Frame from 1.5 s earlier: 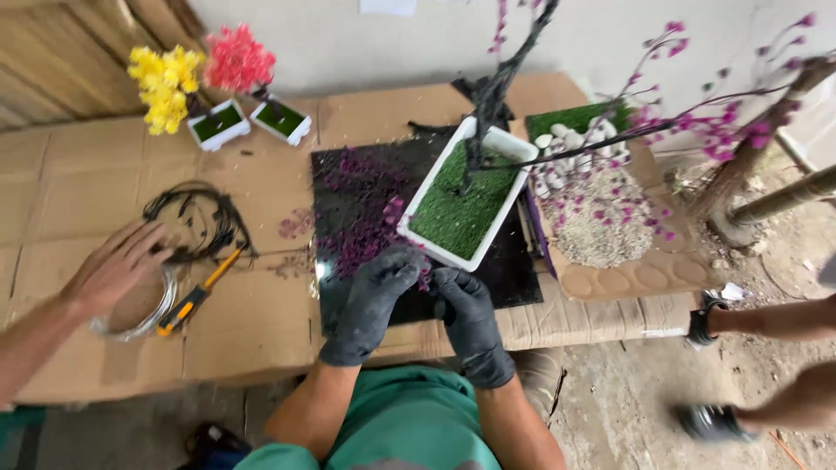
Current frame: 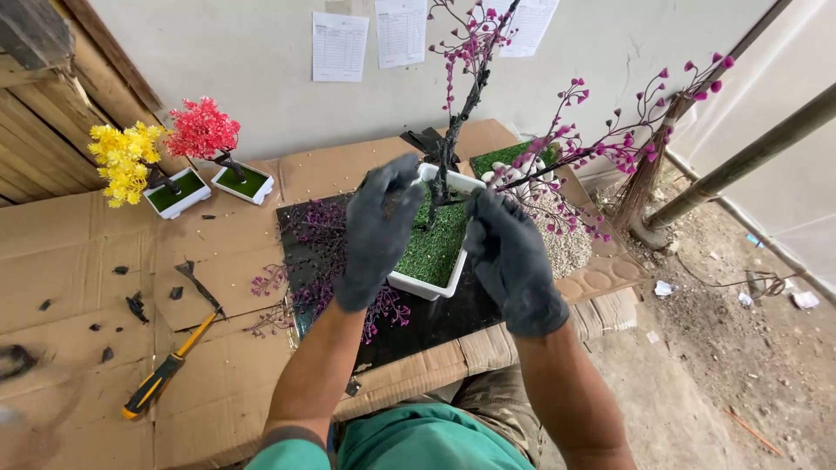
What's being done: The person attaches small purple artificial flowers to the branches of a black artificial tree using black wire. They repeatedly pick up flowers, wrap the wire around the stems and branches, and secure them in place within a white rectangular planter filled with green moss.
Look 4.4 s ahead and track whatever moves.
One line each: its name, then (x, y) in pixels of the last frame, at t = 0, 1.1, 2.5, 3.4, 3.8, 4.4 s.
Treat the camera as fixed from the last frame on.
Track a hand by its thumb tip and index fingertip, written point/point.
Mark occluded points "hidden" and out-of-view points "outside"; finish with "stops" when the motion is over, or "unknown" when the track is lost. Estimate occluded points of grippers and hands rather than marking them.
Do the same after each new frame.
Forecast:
purple flower sprig: (520, 175) (532, 60) (531, 65) (538, 69) (534, 68) (528, 75)
left hand: (424, 185)/(417, 158) (453, 133)/(452, 109) (456, 140)/(456, 111) stops
right hand: (485, 194)/(477, 200) (492, 88)/(489, 100) (492, 95)/(484, 97) (489, 96)/(485, 91) (484, 96)/(484, 94) (484, 98)/(477, 98)

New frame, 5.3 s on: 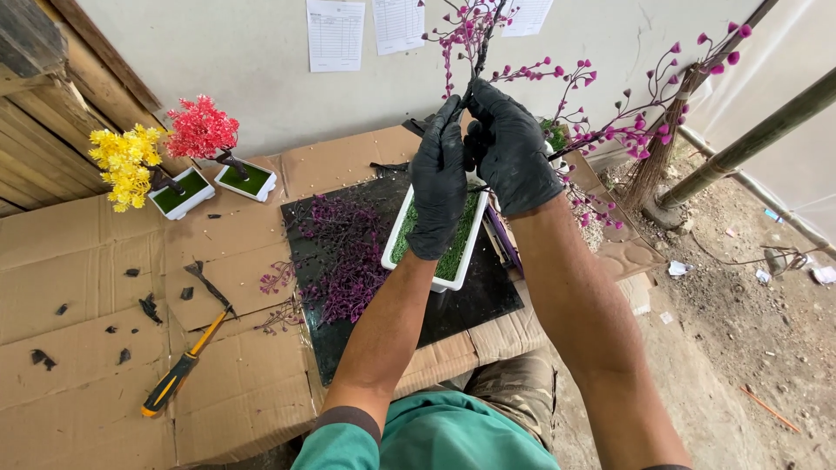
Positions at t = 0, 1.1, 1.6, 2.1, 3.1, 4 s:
left hand: (452, 130)/(451, 103) (443, 149)/(435, 131) (448, 198)/(442, 180) (415, 208)/(413, 191) (399, 228)/(396, 227) (402, 229)/(396, 227)
right hand: (481, 84)/(477, 88) (472, 175)/(480, 130) (461, 284)/(479, 263) (464, 275)/(479, 259) (459, 265)/(466, 251) (447, 306)/(450, 300)

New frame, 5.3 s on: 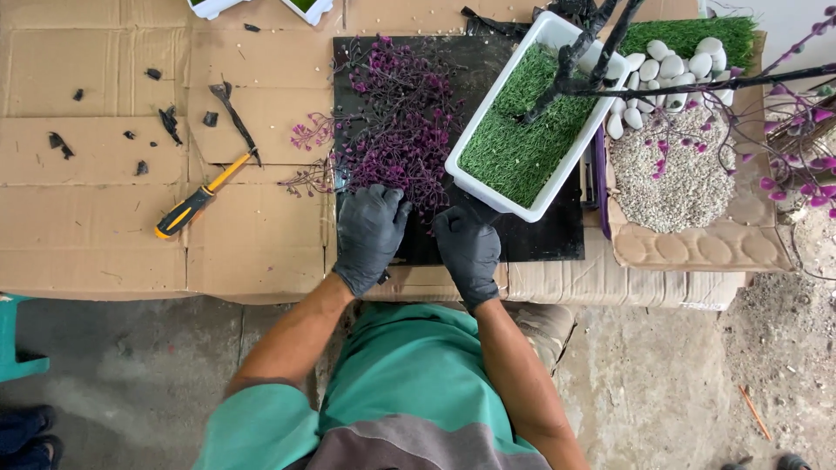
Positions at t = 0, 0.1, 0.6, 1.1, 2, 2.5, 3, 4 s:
purple flower sprig with pink stem: hidden hidden hidden (379, 179) (350, 172) (384, 203) (430, 176) (432, 182)
left hand: (409, 203)/(399, 197) (409, 204)/(398, 198) (417, 193)/(433, 166) (409, 172)/(405, 159) (383, 171)/(383, 157) (432, 211)/(424, 192) (466, 234)/(460, 214) (473, 226)/(469, 214)
right hand: (440, 217)/(444, 220) (439, 219)/(445, 220) (435, 215)/(436, 213) (429, 212)/(434, 188) (428, 216)/(429, 210) (439, 226)/(446, 222) (465, 229)/(471, 229) (467, 231)/(473, 231)

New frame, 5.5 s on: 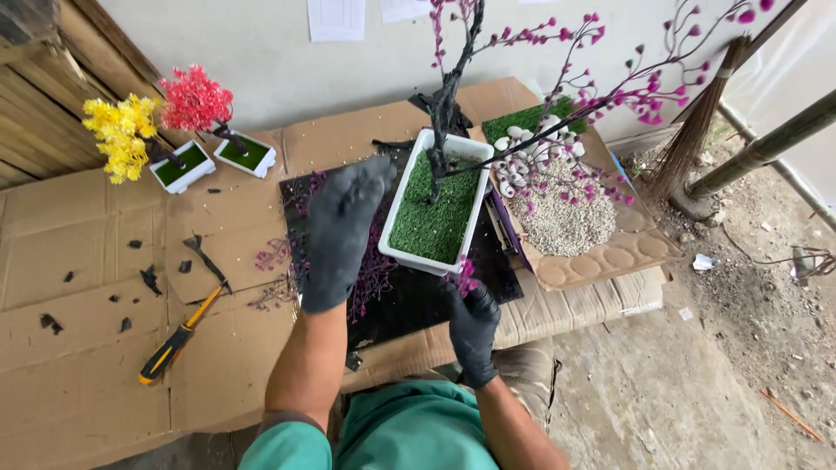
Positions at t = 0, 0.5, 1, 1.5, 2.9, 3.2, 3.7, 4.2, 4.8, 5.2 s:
purple flower sprig with pink stem: (464, 277) (446, 295) (446, 291) (450, 291) (449, 288) (450, 288) (450, 288) (451, 287) (452, 287) (477, 286)
left hand: (384, 178)/(387, 158) (450, 96)/(451, 67) (446, 99)/(456, 58) (449, 99)/(445, 62) (440, 84)/(456, 43) (434, 85)/(453, 50) (419, 105)/(435, 80) (433, 129)/(424, 100) (443, 108)/(441, 71) (443, 96)/(449, 69)
right hand: (445, 281)/(452, 285) (454, 297)/(452, 292) (457, 297)/(453, 291) (455, 296)/(454, 292) (457, 295)/(455, 291) (457, 294)/(454, 291) (457, 294)/(454, 292) (457, 296)/(454, 292) (456, 294)/(454, 289) (458, 286)/(463, 278)

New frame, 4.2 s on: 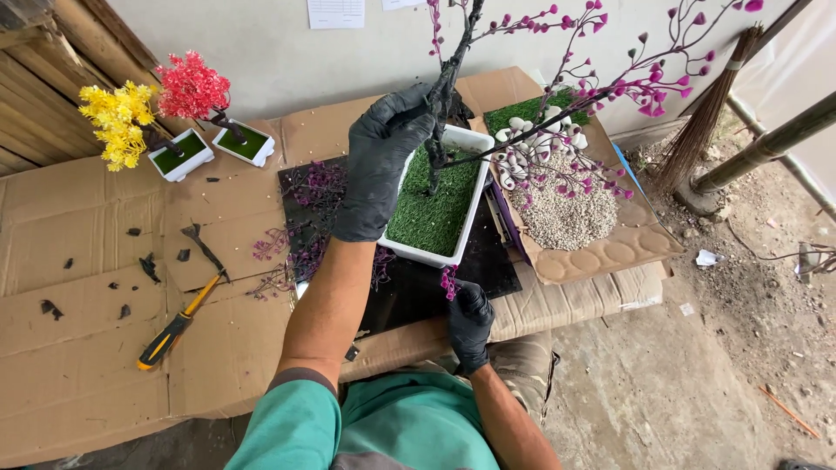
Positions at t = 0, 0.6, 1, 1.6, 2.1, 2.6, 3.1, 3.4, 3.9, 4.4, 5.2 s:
black artificial tree in white planter: (435, 187) (422, 190) (415, 189) (421, 187) stops
purple flower sprig with pink stem: (449, 281) (451, 280) (476, 280) (512, 129) (527, 30) (522, 20) (519, 17) (517, 18) (512, 19) stops
left hand: (432, 121)/(424, 91) (442, 99)/(440, 61) (443, 87)/(448, 59) (427, 88)/(436, 61) (442, 109)/(435, 70) stops
right hand: (456, 290)/(453, 286) (454, 288)/(453, 282) (456, 280)/(462, 272) (483, 121)/(472, 126) (483, 52)/(474, 60) (475, 49)/(464, 65) (469, 46)/(461, 63) (461, 47)/(454, 63) (464, 47)/(453, 62) (458, 53)/(453, 63) (454, 51)/(449, 61)

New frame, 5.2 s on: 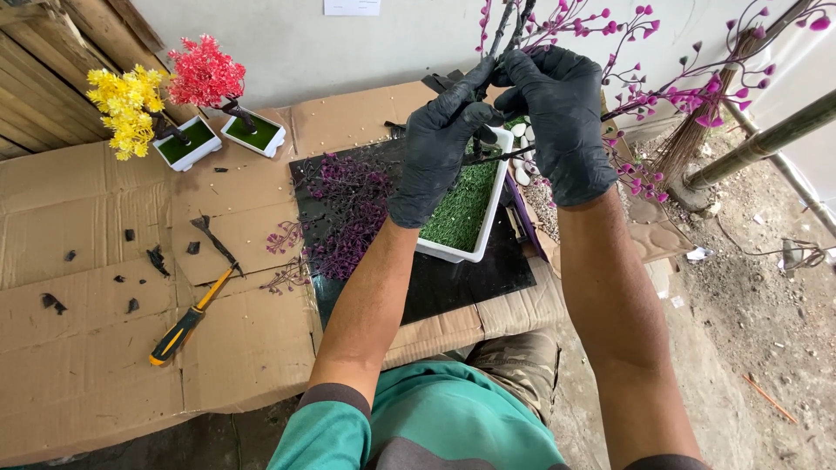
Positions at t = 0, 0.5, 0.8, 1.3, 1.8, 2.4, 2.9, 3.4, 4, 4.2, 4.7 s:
left hand: (488, 110)/(483, 68) (488, 113)/(485, 73) (488, 114)/(480, 73) (489, 110)/(482, 69) (488, 112)/(481, 70) (488, 110)/(483, 69) (490, 111)/(479, 64) (485, 110)/(481, 68) (488, 111)/(479, 70) (476, 115)/(467, 82) (467, 98)/(464, 80)
right hand: (505, 51)/(497, 61) (501, 54)/(495, 67) (498, 56)/(490, 65) (497, 53)/(496, 58) (501, 48)/(502, 58) (495, 50)/(497, 59) (513, 47)/(508, 57) (529, 46)/(537, 31) (502, 198)/(539, 162) (492, 254)/(500, 237) (489, 279)/(492, 265)

